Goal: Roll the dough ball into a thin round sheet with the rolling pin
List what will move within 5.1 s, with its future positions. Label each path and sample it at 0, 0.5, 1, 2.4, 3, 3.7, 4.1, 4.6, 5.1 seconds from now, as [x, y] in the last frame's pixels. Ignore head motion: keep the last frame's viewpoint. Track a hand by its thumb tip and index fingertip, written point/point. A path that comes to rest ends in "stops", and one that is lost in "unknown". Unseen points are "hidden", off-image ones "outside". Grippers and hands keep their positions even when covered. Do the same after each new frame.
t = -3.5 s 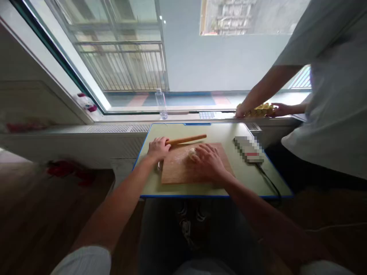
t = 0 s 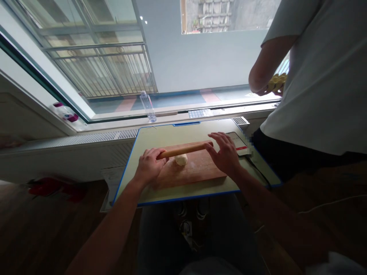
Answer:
left hand: [166, 158]/[167, 153] [171, 152]/[171, 152] [169, 154]/[172, 152] [168, 148]/[168, 151] [167, 144]/[168, 148] [168, 147]/[170, 145] [167, 146]/[168, 145] [176, 151]/[172, 147] [176, 151]/[172, 149]
right hand: [206, 144]/[206, 136] [195, 146]/[194, 149] [197, 150]/[197, 150] [196, 143]/[194, 139] [194, 141]/[192, 137] [195, 142]/[193, 137] [194, 140]/[192, 137] [206, 135]/[209, 131] [228, 143]/[241, 139]

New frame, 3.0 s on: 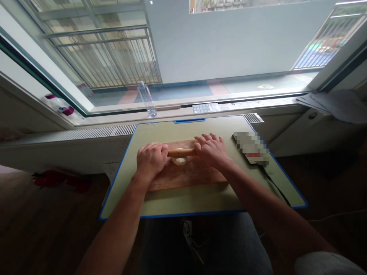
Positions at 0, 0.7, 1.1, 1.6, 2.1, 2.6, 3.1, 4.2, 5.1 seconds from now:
wooden rolling pin: [181, 153] [183, 154] [180, 153] [187, 153] [185, 150] [188, 149] [186, 151] [184, 154] [183, 149]
left hand: [165, 145]/[166, 149] [166, 149]/[168, 146] [164, 148]/[166, 146] [174, 155]/[171, 149] [174, 155]/[171, 151] [175, 156]/[171, 152] [173, 156]/[171, 152] [171, 150]/[174, 152] [166, 144]/[169, 140]
right hand: [197, 142]/[195, 137] [198, 144]/[195, 137] [196, 142]/[194, 137] [211, 137]/[216, 131] [238, 146]/[254, 142] [238, 145]/[254, 141] [239, 143]/[256, 138] [198, 144]/[201, 142] [196, 137]/[195, 130]

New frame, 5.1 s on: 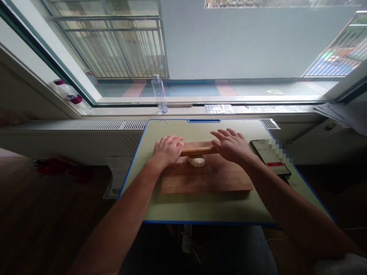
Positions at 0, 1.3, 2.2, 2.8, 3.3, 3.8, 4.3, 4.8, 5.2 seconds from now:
wooden rolling pin: [198, 151] [202, 163] [201, 160] [199, 153] [200, 152] [202, 156] [203, 161] [202, 164] [202, 160]
left hand: [181, 144]/[183, 140] [184, 158]/[184, 150] [183, 153]/[185, 147] [183, 143]/[185, 139] [184, 142]/[185, 137] [185, 148]/[185, 142] [187, 157]/[186, 147] [185, 161]/[183, 151] [184, 154]/[184, 147]
right hand: [214, 140]/[212, 132] [220, 156]/[219, 148] [219, 153]/[218, 145] [218, 143]/[215, 136] [219, 144]/[214, 137] [220, 148]/[216, 143] [221, 154]/[218, 148] [220, 158]/[220, 148] [216, 152]/[217, 144]

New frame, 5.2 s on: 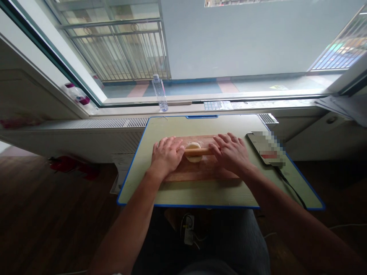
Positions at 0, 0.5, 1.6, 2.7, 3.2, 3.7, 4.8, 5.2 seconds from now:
wooden rolling pin: [198, 152] [196, 149] [193, 149] [198, 155] [199, 157] [199, 160] [196, 151] [196, 149]
left hand: [181, 147]/[182, 141] [182, 140]/[182, 136] [185, 139]/[186, 135] [186, 146]/[187, 141] [186, 149]/[188, 143] [186, 155]/[187, 145] [187, 142]/[186, 135] [188, 137]/[187, 132]
right hand: [211, 144]/[213, 138] [211, 139]/[211, 135] [208, 138]/[208, 129] [211, 147]/[212, 139] [211, 150]/[213, 142] [212, 156]/[212, 146] [208, 143]/[211, 133] [207, 139]/[209, 131]

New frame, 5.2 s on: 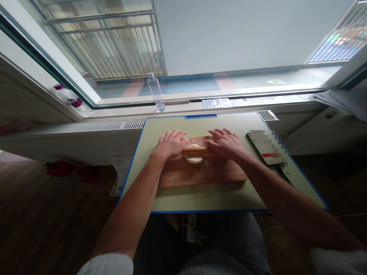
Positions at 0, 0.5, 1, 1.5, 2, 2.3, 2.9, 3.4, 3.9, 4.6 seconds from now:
wooden rolling pin: [196, 150] [195, 147] [196, 145] [196, 148] [197, 151] [197, 153] [198, 155] [199, 159] [200, 162] [201, 165]
left hand: [187, 139]/[186, 133] [187, 135]/[186, 131] [186, 132]/[184, 129] [186, 135]/[186, 131] [186, 139]/[186, 134] [186, 142]/[186, 136] [186, 146]/[186, 140] [187, 152]/[186, 145] [188, 158]/[187, 147] [188, 163]/[188, 149]
right hand: [207, 140]/[209, 131] [206, 136]/[209, 127] [206, 132]/[210, 126] [206, 137]/[209, 129] [207, 140]/[210, 131] [207, 142]/[210, 133] [209, 146]/[212, 137] [210, 151]/[212, 143] [211, 158]/[213, 149] [213, 163]/[214, 150]

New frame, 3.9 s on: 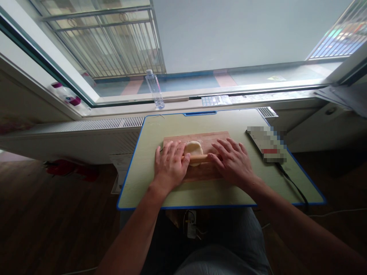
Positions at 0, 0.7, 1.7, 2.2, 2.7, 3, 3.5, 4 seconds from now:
wooden rolling pin: [199, 159] [200, 161] [196, 151] [195, 148] [195, 146] stops
left hand: [187, 154]/[187, 144] [187, 159]/[187, 146] [187, 141]/[185, 133] [189, 136]/[186, 130] [188, 134]/[185, 128] [188, 132]/[185, 126] [187, 129]/[184, 126] [187, 128]/[184, 125]
right hand: [211, 154]/[212, 145] [212, 160]/[214, 147] [207, 141]/[211, 132] [204, 138]/[209, 130] [203, 134]/[208, 128] [204, 132]/[208, 126] [203, 129]/[209, 123] [204, 127]/[209, 123]

